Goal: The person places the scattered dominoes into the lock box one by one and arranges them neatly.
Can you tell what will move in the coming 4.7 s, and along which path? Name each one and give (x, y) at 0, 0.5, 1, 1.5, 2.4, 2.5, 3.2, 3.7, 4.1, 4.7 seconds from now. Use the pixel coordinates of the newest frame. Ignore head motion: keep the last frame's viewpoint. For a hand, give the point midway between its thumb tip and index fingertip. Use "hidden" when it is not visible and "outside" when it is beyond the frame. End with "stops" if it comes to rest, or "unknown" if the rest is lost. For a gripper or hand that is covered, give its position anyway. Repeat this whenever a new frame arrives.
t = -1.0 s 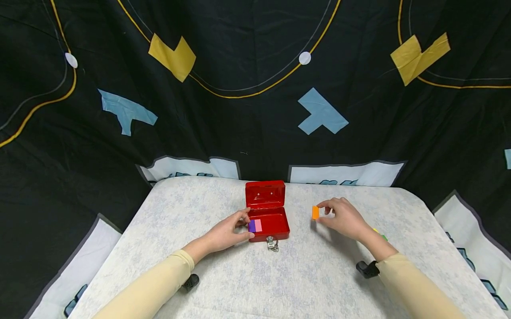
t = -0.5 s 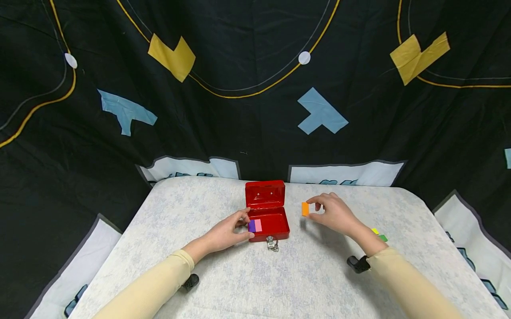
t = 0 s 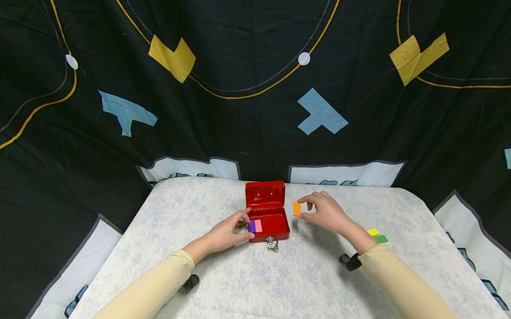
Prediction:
orange domino: (297, 208) (290, 208) (283, 210) (276, 213) (269, 217) (268, 218) (265, 222) stops
right hand: (293, 209) (286, 209) (280, 209) (272, 213) (265, 218) (264, 219) (260, 223) stops

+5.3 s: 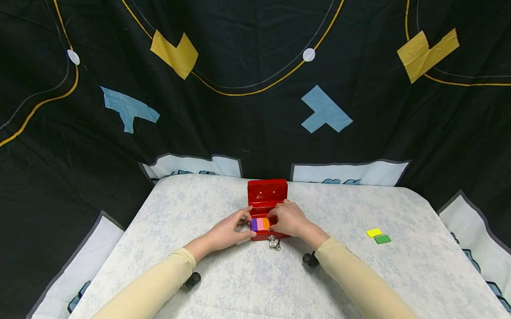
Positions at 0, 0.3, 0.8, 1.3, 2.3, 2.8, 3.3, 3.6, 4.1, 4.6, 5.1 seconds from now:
right hand: (262, 224) (262, 223) (262, 219) (270, 216) (291, 218) (313, 222) (336, 228) (350, 230) (371, 233) (375, 235) (378, 240)

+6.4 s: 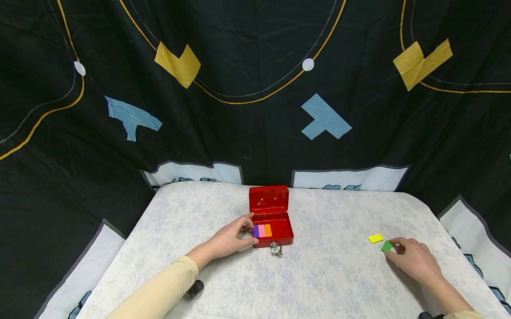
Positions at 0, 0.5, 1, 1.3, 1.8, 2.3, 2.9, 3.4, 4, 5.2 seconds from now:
green domino: (386, 246) (386, 247) (386, 248) (386, 248) (386, 248) (385, 247) (387, 247) (385, 239) (364, 230) (330, 223)
right hand: (382, 246) (381, 247) (379, 246) (379, 246) (378, 246) (379, 246) (380, 247) (377, 238) (357, 230) (324, 222)

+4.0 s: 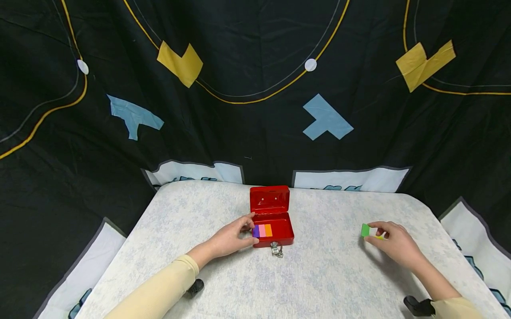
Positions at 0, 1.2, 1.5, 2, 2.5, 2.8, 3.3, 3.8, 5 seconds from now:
green domino: (365, 230) (330, 223) (324, 223) (313, 222) (303, 221) (299, 221) (290, 222) (281, 224) (274, 227)
right hand: (357, 231) (324, 222) (318, 222) (308, 222) (298, 222) (294, 222) (285, 222) (277, 224) (270, 228)

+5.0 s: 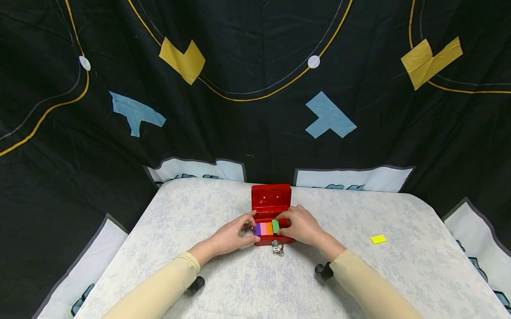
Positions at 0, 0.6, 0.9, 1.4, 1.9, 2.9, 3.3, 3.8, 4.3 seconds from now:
right hand: (271, 226) (271, 227) (271, 227) (271, 228) (272, 228) (271, 229) (271, 226) (283, 218) (309, 217)

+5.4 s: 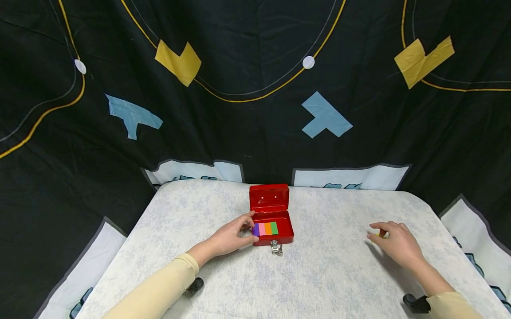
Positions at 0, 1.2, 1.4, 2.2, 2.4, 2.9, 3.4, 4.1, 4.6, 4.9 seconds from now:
right hand: (360, 230) (373, 239) (372, 239) (372, 240) (371, 239) stops

